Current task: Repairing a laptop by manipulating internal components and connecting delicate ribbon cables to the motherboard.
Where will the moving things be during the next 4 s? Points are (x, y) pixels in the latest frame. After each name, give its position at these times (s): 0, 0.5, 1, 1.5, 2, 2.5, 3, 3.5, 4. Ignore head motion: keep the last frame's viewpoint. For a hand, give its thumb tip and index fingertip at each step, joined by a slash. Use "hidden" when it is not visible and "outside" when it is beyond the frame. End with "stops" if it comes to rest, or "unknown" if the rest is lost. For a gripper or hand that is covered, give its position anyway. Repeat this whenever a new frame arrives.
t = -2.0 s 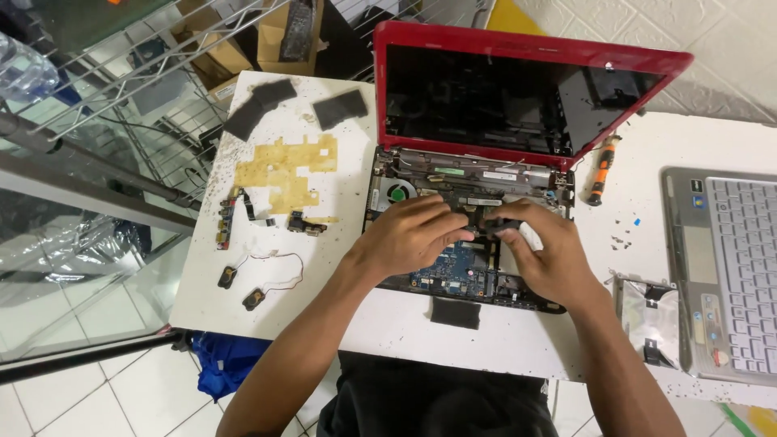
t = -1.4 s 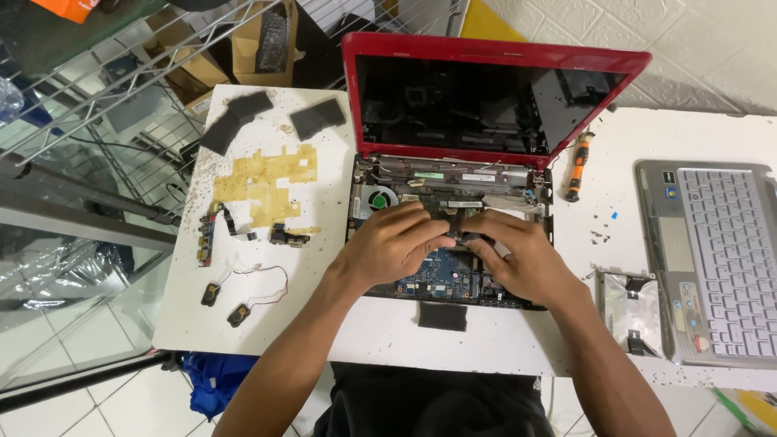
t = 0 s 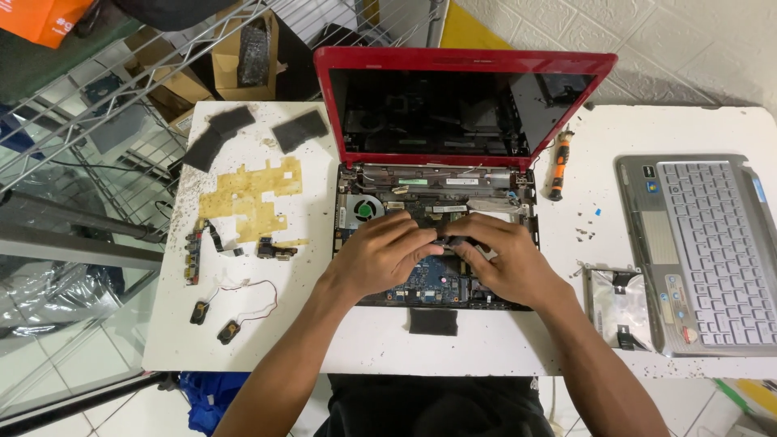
black foam pad: (459, 242) (460, 239) (462, 241) (473, 234) (466, 239) (462, 241) (467, 240) stops
right hand: (453, 244)/(437, 235) (452, 242)/(438, 230) (458, 241)/(438, 227) (462, 237)/(448, 224) (458, 241)/(441, 231) (459, 244)/(439, 231) (462, 240)/(443, 230) (463, 244)/(446, 232) (462, 237)/(449, 230)

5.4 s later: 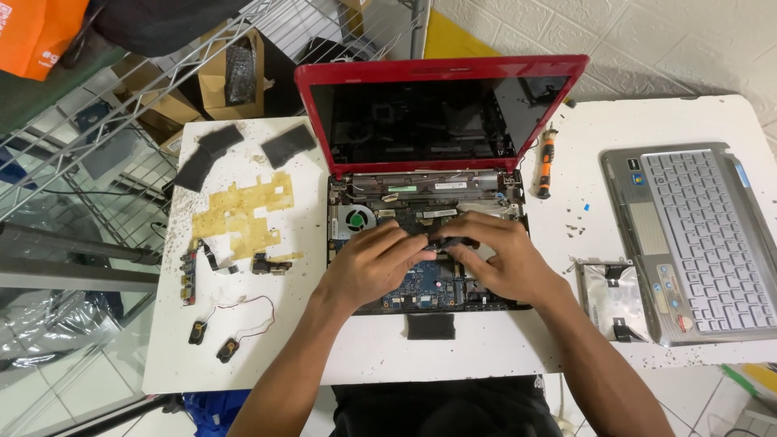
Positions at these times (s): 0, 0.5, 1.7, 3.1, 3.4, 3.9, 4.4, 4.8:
black foam pad: (455, 243) (451, 245) (463, 226) (444, 236) (453, 246) (451, 246) (443, 253) (445, 252)
left hand: (433, 257)/(432, 245) (433, 257)/(435, 245) (429, 255)/(437, 244) (430, 257)/(432, 256) (431, 256)/(442, 259) (435, 250)/(427, 277) (427, 255)/(407, 278) (427, 255)/(409, 277)
right hand: (447, 247)/(432, 237) (447, 247)/(429, 239) (465, 247)/(453, 245) (449, 251)/(436, 241) (442, 253)/(437, 247) (436, 250)/(434, 248) (431, 254)/(432, 258) (431, 256)/(430, 258)

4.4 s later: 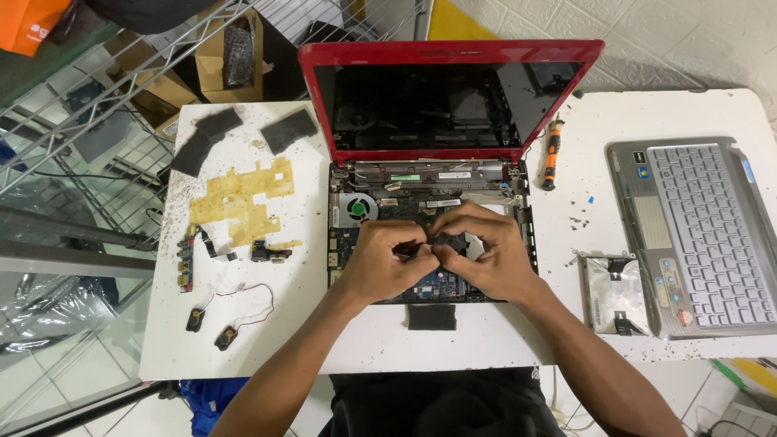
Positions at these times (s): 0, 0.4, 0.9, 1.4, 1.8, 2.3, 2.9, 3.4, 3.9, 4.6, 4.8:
small circuit board with ribbon cable: hidden hidden hidden hidden hidden (436, 234) (427, 236) (431, 234) (428, 226) stops
black foam pad: (449, 243) (451, 243) (450, 246) (450, 246) (452, 248) (457, 231) (458, 215) (464, 210) (451, 245) (456, 252) (468, 227)
left hand: (433, 245)/(412, 268) (432, 245)/(413, 267) (432, 247)/(411, 267) (430, 251)/(411, 269) (432, 253)/(413, 272) (434, 232)/(429, 259) (428, 224)/(440, 234) (430, 224)/(443, 231) (433, 219)/(441, 216) (422, 220)/(430, 209) (427, 223)/(432, 211)
right hand: (437, 244)/(437, 247) (437, 246)/(435, 248) (437, 252)/(437, 251) (435, 254)/(436, 253) (437, 256)/(436, 253) (449, 236)/(455, 217) (454, 232)/(437, 231) (463, 222)/(453, 217) (452, 247)/(440, 244) (460, 249)/(456, 249) (462, 231)/(449, 230)

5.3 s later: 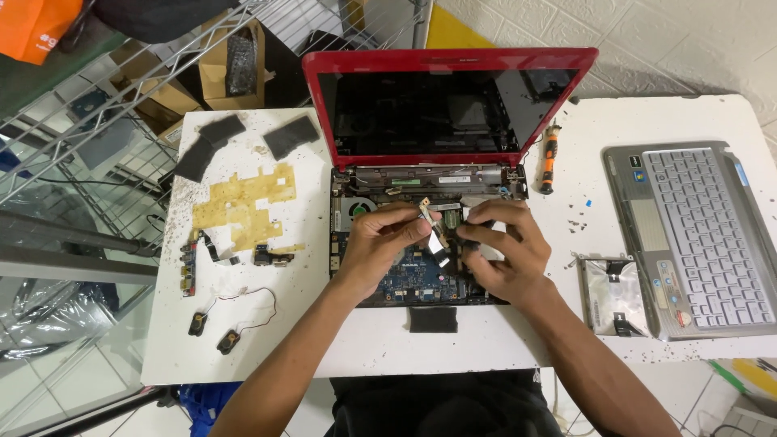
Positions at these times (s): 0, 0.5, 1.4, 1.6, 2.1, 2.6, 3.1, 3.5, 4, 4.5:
small circuit board with ribbon cable: (432, 231) (432, 227) (433, 234) (436, 237) (430, 233) (434, 235) (444, 213) (432, 213) (445, 202) (443, 198)
black foam pad: (474, 234) (457, 255) (463, 250) (474, 243) (449, 240) (456, 237) (478, 219) (481, 227) (469, 207) (463, 205)
left hand: (432, 227)/(436, 215) (430, 227)/(436, 215) (433, 229)/(437, 211) (437, 231)/(441, 214) (426, 221)/(432, 213) (428, 230)/(424, 222) (433, 229)/(411, 232) (430, 227)/(407, 229) (438, 225)/(450, 197) (425, 219)/(445, 192)
right hand: (472, 234)/(458, 233) (462, 255)/(454, 260) (458, 247)/(446, 253) (474, 238)/(460, 242) (454, 236)/(443, 232) (450, 241)/(448, 230) (480, 217)/(473, 212) (479, 229)/(468, 226) (468, 219)/(455, 214) (469, 211)/(452, 211)

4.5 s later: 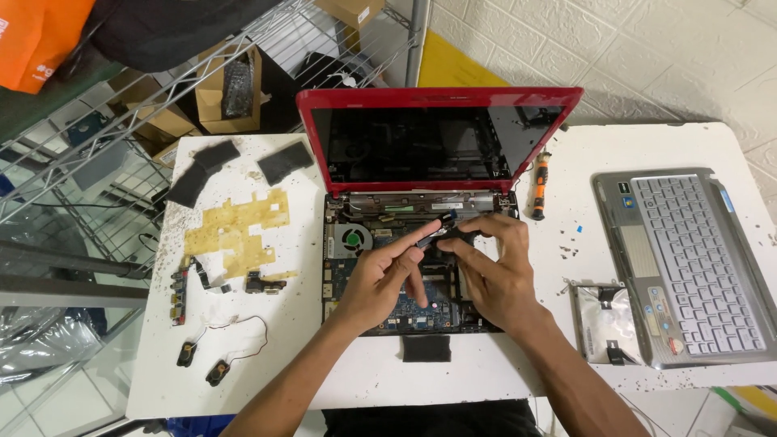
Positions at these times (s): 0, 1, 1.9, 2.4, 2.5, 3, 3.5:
black foam pad: (454, 239) (462, 230) (438, 256) (458, 231) (443, 246) (436, 248) (452, 234)
right hand: (461, 244)/(443, 245) (475, 236)/(454, 235) (450, 253)/(429, 255) (472, 235)/(453, 235) (456, 248)/(439, 249) (451, 250)/(433, 252) (465, 241)/(449, 237)

